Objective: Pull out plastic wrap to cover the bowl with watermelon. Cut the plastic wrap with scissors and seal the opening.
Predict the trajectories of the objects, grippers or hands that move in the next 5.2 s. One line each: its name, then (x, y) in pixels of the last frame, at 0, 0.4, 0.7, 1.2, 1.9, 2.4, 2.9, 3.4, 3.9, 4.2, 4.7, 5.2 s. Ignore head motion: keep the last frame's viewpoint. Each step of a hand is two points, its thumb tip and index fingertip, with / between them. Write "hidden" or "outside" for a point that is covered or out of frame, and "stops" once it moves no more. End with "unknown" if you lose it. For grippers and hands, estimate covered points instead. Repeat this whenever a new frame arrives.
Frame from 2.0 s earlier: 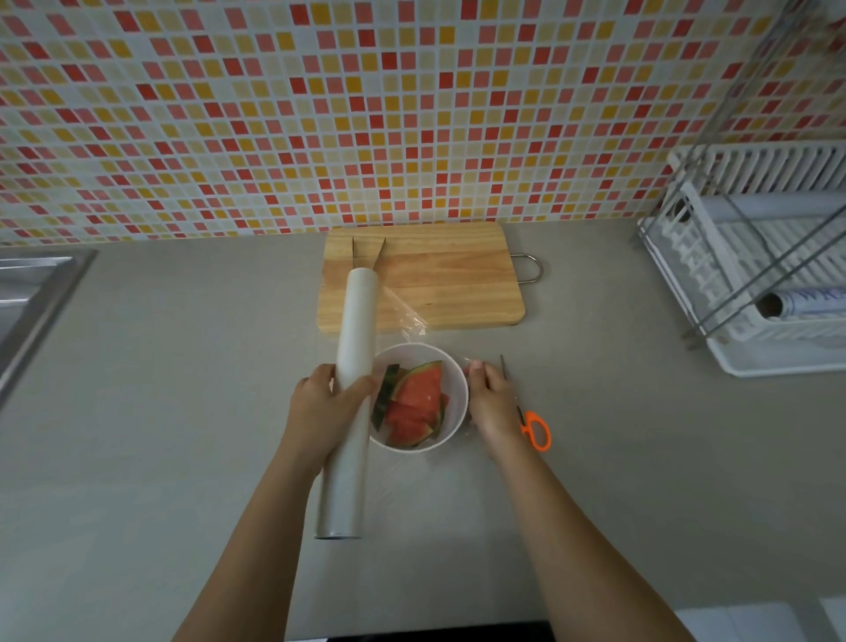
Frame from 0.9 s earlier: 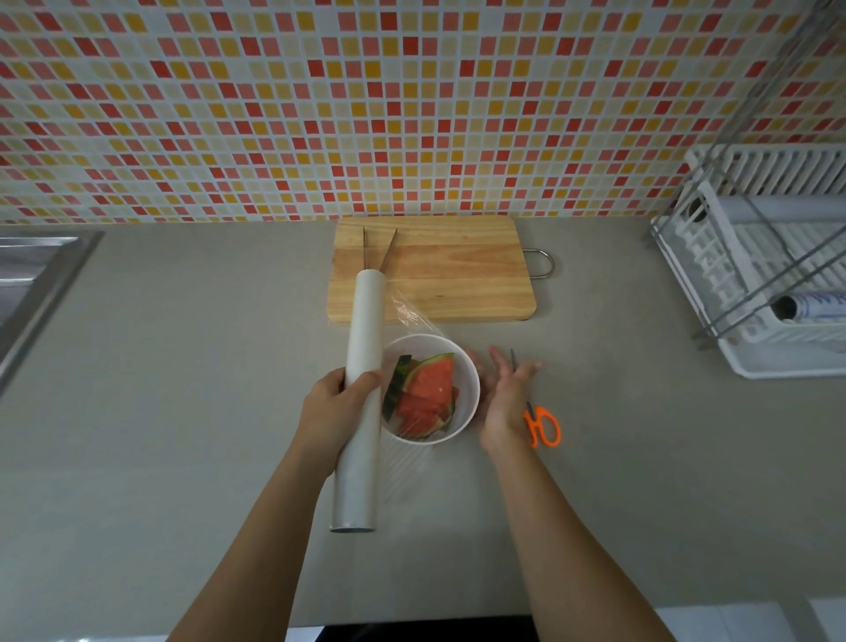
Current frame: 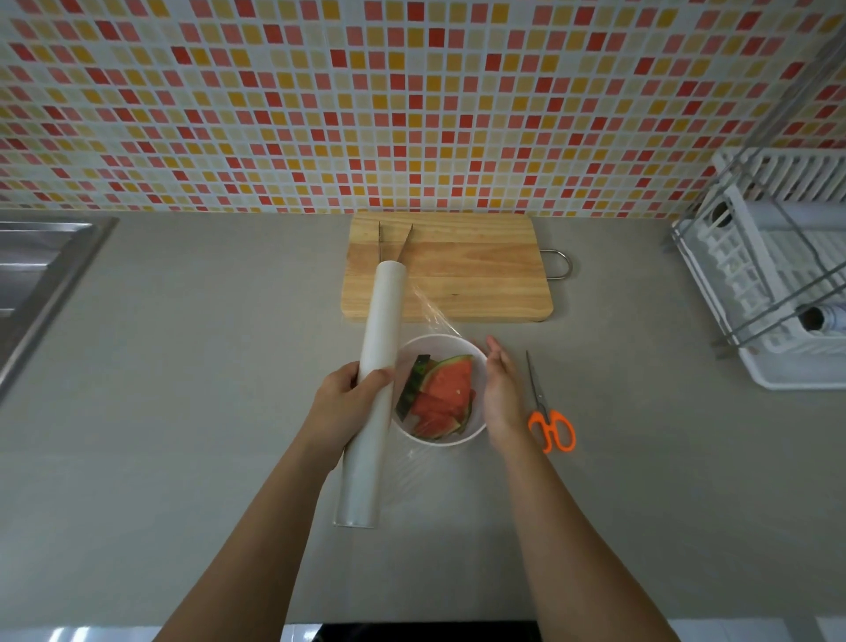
roll of plastic wrap: (374, 388) (382, 376) (382, 376) (382, 373) (365, 373) (371, 353) (368, 353) (368, 354) (368, 354) (368, 352) stops
white bowl of watermelon: (442, 389) (450, 374) (450, 373) (449, 372) (448, 372) (451, 353) (451, 352) (450, 351) (451, 350) (443, 345) stops
orange-handled scissors: (545, 412) (545, 412) (545, 412) (545, 412) (545, 412) (545, 412) (545, 412) (545, 412) (545, 412) (540, 417) (534, 404) (399, 468)
left hand: (385, 369)/(387, 383) (391, 355)/(390, 359) (390, 351)/(380, 361) (404, 391)/(370, 391) (376, 411)/(366, 407) (382, 404)/(377, 416) (378, 430)/(369, 424) (372, 435)/(369, 445) (371, 435)/(362, 448) (370, 434)/(361, 449) (368, 432)/(363, 449) (360, 435)/(366, 442)
right hand: (492, 352)/(486, 335) (498, 335)/(475, 331) (491, 331)/(473, 351) (493, 330)/(477, 353) (493, 331)/(480, 358) (491, 310)/(477, 329) (493, 310)/(480, 321) (492, 310)/(477, 328) (517, 301)/(488, 324) (554, 406)/(558, 393) (531, 400)/(531, 384) (391, 430)/(398, 412)

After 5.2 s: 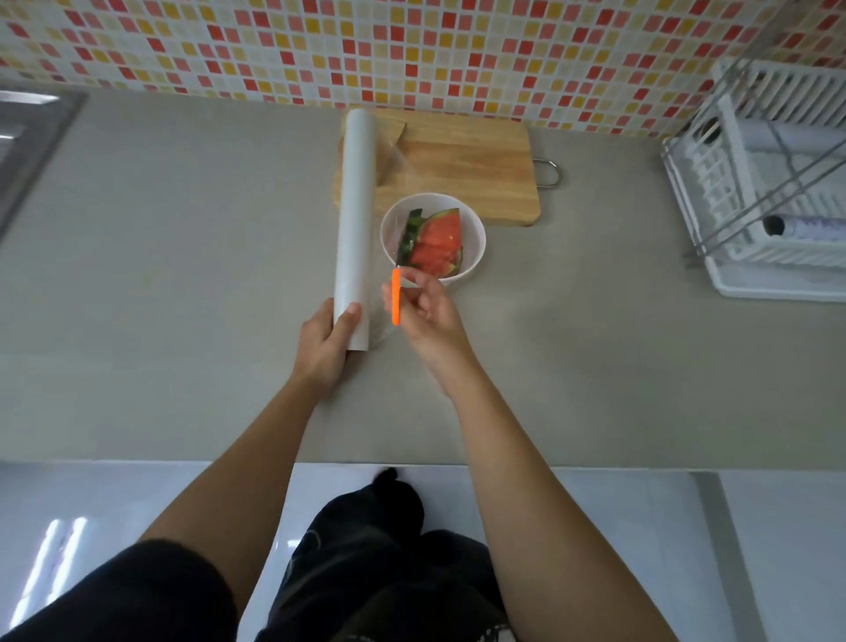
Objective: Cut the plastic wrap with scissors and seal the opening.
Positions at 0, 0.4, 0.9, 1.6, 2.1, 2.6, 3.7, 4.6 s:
roll of plastic wrap: (354, 230) (351, 232) (349, 234) (345, 230) (342, 233) (341, 236) (335, 239) (316, 247)
orange-handled scissors: (397, 283) (359, 427) (334, 418) (313, 361) (301, 326) (300, 315) (291, 268) (239, 236)
left hand: (353, 305)/(356, 321) (351, 303)/(357, 318) (348, 300)/(358, 315) (341, 292)/(353, 317) (336, 295)/(349, 317) (336, 300)/(345, 323) (330, 305)/(335, 325) (304, 316)/(324, 328)
right hand: (384, 289)/(391, 273) (359, 404)/(367, 401) (349, 406)/(354, 415) (350, 371)/(354, 383) (346, 343)/(355, 358) (345, 338)/(356, 349) (338, 295)/(350, 307) (321, 270)/(327, 303)

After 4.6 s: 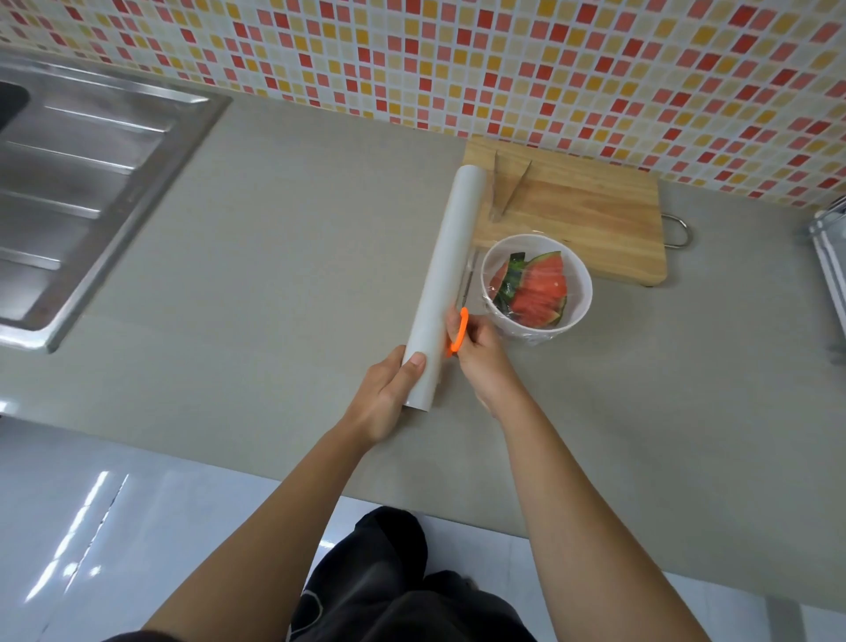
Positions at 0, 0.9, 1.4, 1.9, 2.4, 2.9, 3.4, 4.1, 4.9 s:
roll of plastic wrap: (443, 285) (434, 286) (431, 287) (424, 285) (416, 290) (402, 284) (399, 279) (383, 281) (350, 280)
orange-handled scissors: (461, 310) (453, 306) (449, 316) (451, 288) (449, 268) (440, 258) (440, 256) (441, 235) (395, 314)
left hand: (422, 355)/(432, 367) (408, 350)/(423, 357) (401, 348)/(417, 355) (391, 345)/(407, 354) (380, 349)/(396, 356) (359, 338)/(376, 346) (357, 332)/(376, 338) (333, 330)/(347, 348) (318, 324)/(331, 331)
right hand: (444, 310)/(446, 345) (437, 302)/(440, 341) (435, 314)/(435, 355) (436, 280)/(437, 321) (436, 261)/(433, 299) (423, 245)/(422, 285) (428, 241)/(430, 279) (431, 217)/(422, 249) (394, 318)/(405, 317)

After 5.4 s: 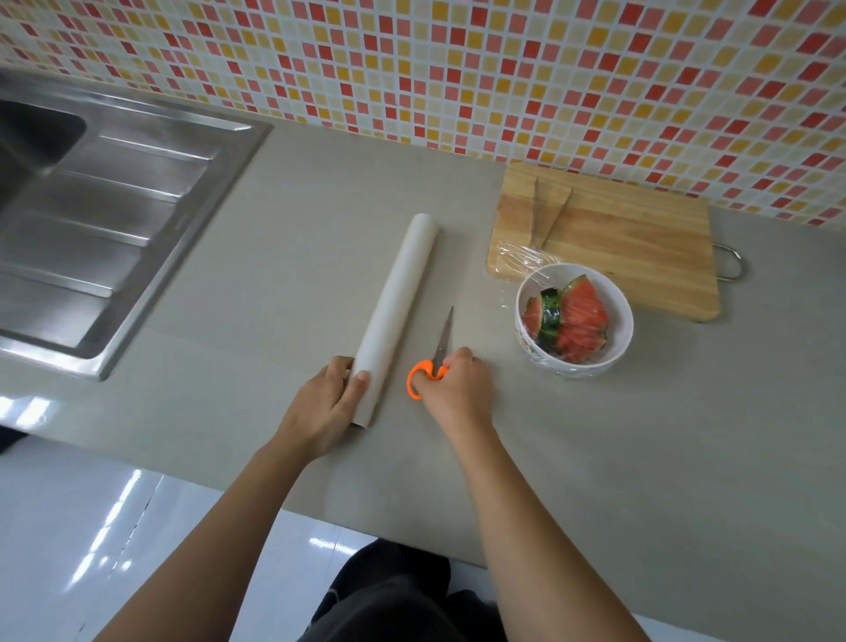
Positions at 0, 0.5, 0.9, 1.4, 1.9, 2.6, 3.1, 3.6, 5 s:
white bowl of watermelon: (574, 319) (574, 319) (567, 319) (586, 360) (596, 356) (596, 356) (596, 356) (596, 356) (583, 355)
left hand: (365, 370)/(358, 369) (376, 338)/(367, 323) (494, 294)/(505, 312) (537, 275)/(555, 319) (540, 291)/(531, 329) (551, 308)/(544, 320) (547, 294)/(538, 319) (544, 292)/(533, 308) (529, 313)/(552, 300)
right hand: (430, 369)/(446, 369) (516, 306)/(528, 310) (669, 288)/(638, 305) (715, 330)/(650, 353) (636, 291)/(626, 305) (614, 278)/(616, 295) (624, 275)/(617, 288) (631, 267)/(630, 312) (632, 318)/(615, 286)

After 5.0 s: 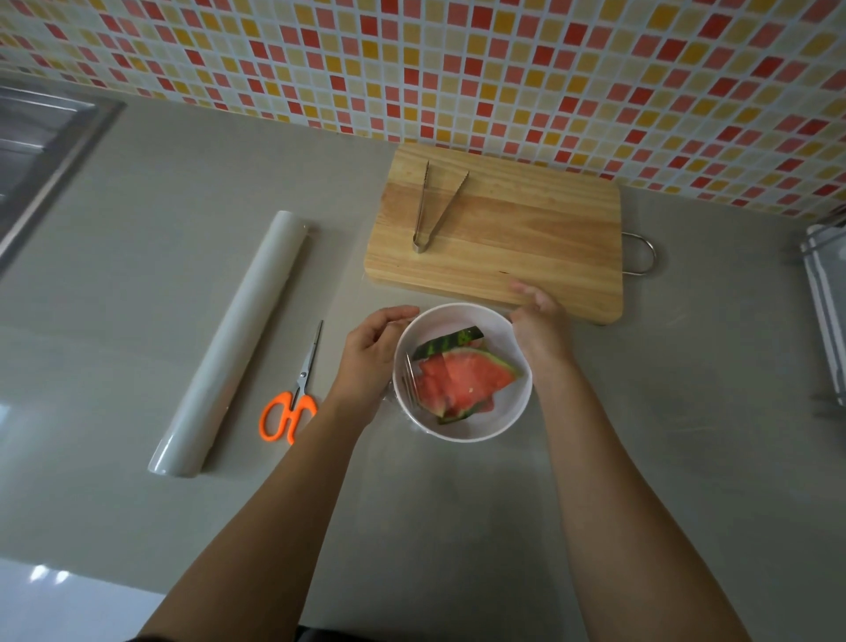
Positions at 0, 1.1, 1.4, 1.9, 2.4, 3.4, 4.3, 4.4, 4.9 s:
white bowl of watermelon: (463, 372) (459, 375) (459, 374) (460, 372) (459, 371) (469, 356) (460, 372) stops
left hand: (401, 327)/(421, 313) (394, 332)/(419, 326) (371, 322)/(382, 330) (359, 357)/(395, 390) (346, 366)/(367, 395) (385, 348)/(411, 331) (362, 306)/(418, 296) (359, 309)/(407, 294) (372, 315)/(396, 305)
right hand: (524, 325)/(509, 288) (537, 314)/(492, 302) (515, 320)/(482, 340) (518, 320)/(484, 341) (520, 321)/(489, 341) (531, 329)/(503, 337) (546, 318)/(522, 309) (561, 312)/(508, 290) (550, 290)/(483, 285)

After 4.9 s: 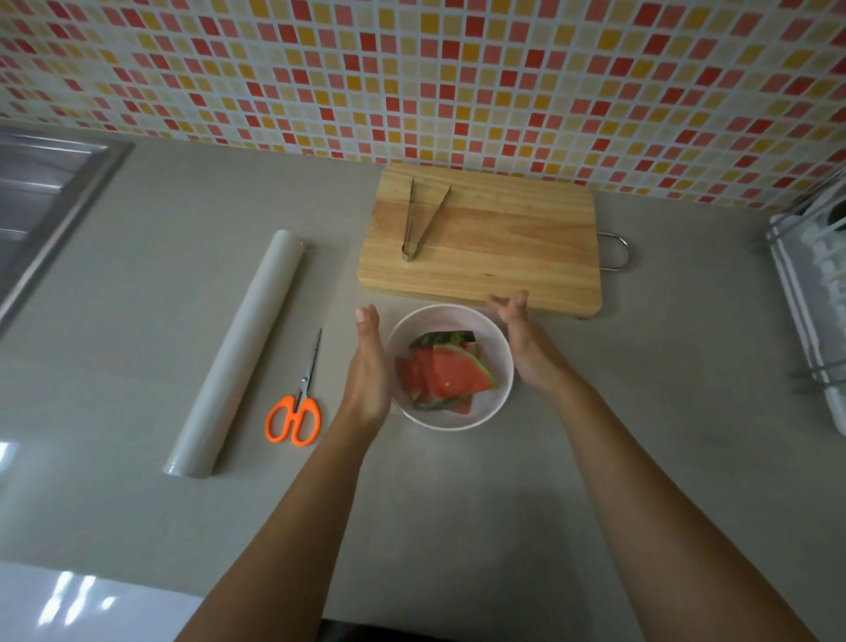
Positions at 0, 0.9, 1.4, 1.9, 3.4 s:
white bowl of watermelon: (449, 367) (448, 361) (448, 367) (447, 367) (450, 342)
left hand: (364, 315)/(389, 309) (368, 335)/(400, 316) (355, 324)/(392, 339) (358, 332)/(375, 359) (360, 334)/(404, 354)
right hand: (524, 282)/(468, 286) (528, 309)/(476, 302) (533, 327)/(483, 314) (526, 325)/(480, 316) (552, 349)/(486, 355)

